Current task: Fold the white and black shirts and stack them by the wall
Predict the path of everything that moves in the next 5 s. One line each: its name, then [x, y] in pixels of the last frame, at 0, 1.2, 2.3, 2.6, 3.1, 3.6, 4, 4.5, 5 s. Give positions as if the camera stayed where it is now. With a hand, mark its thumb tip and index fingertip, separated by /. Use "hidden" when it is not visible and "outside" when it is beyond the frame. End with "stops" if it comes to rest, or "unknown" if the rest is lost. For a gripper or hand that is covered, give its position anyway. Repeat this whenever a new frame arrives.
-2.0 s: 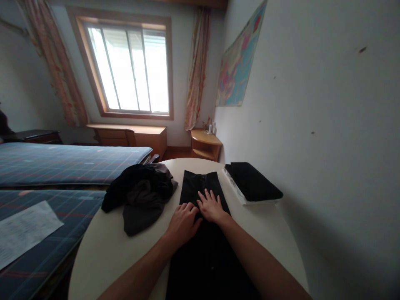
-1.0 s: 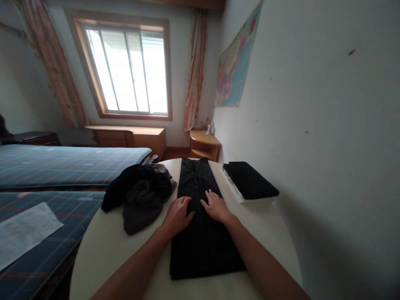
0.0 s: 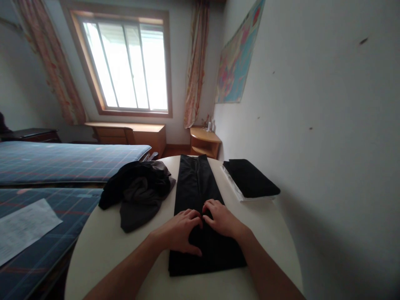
black button-up shirt: [201, 210] [197, 191] [198, 191] [197, 190] [197, 189] [198, 188] [197, 186] [198, 187] [199, 194]
left hand: [201, 256]/[203, 229] [192, 234]/[196, 224] [192, 230]/[195, 228] [194, 222]/[195, 222] [186, 224]/[192, 219] [180, 219]/[190, 212] [178, 217]/[185, 210] [180, 214]/[185, 211] [182, 206]/[181, 209]
right hand: [205, 217]/[203, 213] [206, 231]/[205, 231] [206, 235]/[205, 230] [202, 230]/[200, 221] [203, 222]/[199, 217] [206, 218]/[199, 207] [214, 214]/[209, 215] [226, 222]/[218, 214] [225, 206]/[222, 204]

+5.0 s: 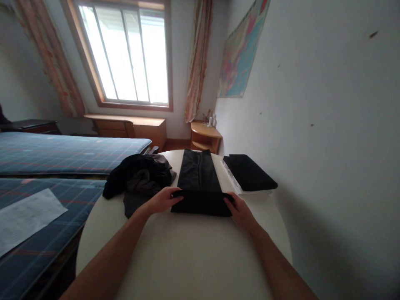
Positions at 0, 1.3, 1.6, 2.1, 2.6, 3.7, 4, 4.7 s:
black button-up shirt: [200, 187] [201, 199] [201, 202] [201, 202] [201, 202] [207, 210] [205, 207] [203, 237]
left hand: [184, 197]/[182, 200] [190, 238]/[191, 235] [191, 210]/[193, 203] [194, 215]/[195, 205] [193, 214]/[195, 205] [199, 192]/[203, 189] [196, 196]/[200, 192] [200, 197]/[204, 196]
right hand: [224, 198]/[222, 196] [211, 230]/[215, 234] [211, 217]/[211, 208] [211, 218]/[211, 214] [210, 210]/[210, 207] [219, 195]/[216, 193] [214, 196]/[211, 193] [221, 202]/[217, 202]

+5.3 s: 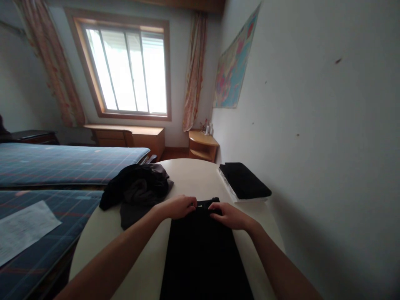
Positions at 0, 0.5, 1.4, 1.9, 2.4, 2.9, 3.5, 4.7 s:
black button-up shirt: [202, 250] [202, 247] [202, 241] [201, 240] [201, 221] [203, 198] [199, 201] [199, 247]
left hand: [194, 207]/[195, 208] [185, 203]/[187, 201] [178, 198]/[182, 191] [192, 212]/[191, 200] [194, 215]/[195, 202] [191, 219]/[196, 206] [190, 216]/[188, 216] [177, 206]/[180, 199]
right hand: [212, 215]/[207, 214] [208, 202]/[205, 201] [214, 195]/[212, 193] [202, 206]/[203, 195] [196, 218]/[195, 204] [197, 212]/[198, 200] [200, 211]/[201, 202] [211, 204]/[209, 197]

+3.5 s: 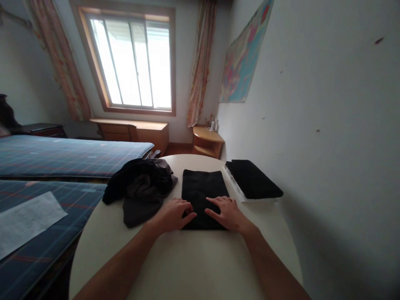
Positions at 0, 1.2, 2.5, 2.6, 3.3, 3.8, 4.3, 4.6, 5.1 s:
black button-up shirt: [205, 199] [204, 247] [207, 224] [208, 233] [208, 238] [210, 237] [211, 240] [211, 240] [210, 244]
left hand: [195, 215]/[193, 214] [182, 203]/[185, 196] [181, 195]/[186, 191] [179, 210]/[186, 206] [174, 250]/[188, 225] [175, 230]/[178, 206] [173, 218]/[181, 214] [173, 217]/[180, 214] [205, 238]/[208, 214]
right hand: [206, 210]/[206, 200] [216, 202]/[214, 195] [233, 195]/[228, 188] [236, 208]/[230, 199] [235, 250]/[226, 235] [199, 236]/[187, 230] [199, 255]/[188, 250] [192, 259]/[185, 252] [209, 237]/[206, 224]

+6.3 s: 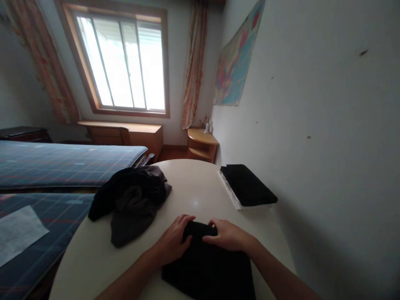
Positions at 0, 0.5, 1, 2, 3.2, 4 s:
black button-up shirt: [209, 262] [228, 239] [244, 175] [249, 184] stops
black T-shirt with white print: [121, 185] [121, 185] [121, 185] [121, 185] [152, 218] [183, 233]
left hand: [187, 237]/[196, 219] [185, 220]/[186, 208] [187, 225]/[187, 209] [161, 199]/[164, 188] [186, 230]/[199, 215] [184, 221]/[187, 211]
right hand: [205, 239]/[207, 231] [221, 215]/[220, 207] [241, 161]/[244, 156] [205, 201]/[208, 192] [202, 209]/[200, 209] [207, 222]/[202, 217]

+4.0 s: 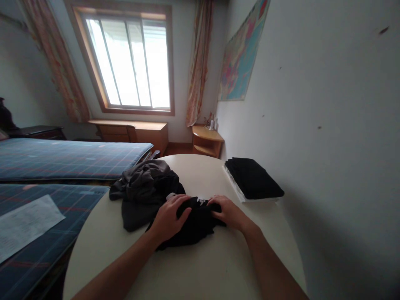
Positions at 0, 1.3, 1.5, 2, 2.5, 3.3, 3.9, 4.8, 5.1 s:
black T-shirt with white print: [188, 222] [206, 258] [206, 260] [197, 248] [193, 237] [189, 216] [190, 216] [202, 202] [203, 202]
left hand: [189, 208]/[191, 200] [198, 237]/[196, 241] [187, 214]/[190, 197] [170, 194]/[174, 189] [174, 205]/[172, 184] [166, 192]/[168, 183] [178, 208]/[181, 207] [176, 200]/[181, 192] [178, 205]/[184, 199]
right hand: [211, 212]/[206, 207] [217, 217]/[203, 200] [215, 227]/[194, 213] [215, 227]/[214, 219] [221, 192]/[222, 187] [220, 197]/[215, 196] [206, 216]/[204, 215] [222, 193]/[219, 189] [220, 199]/[217, 196]

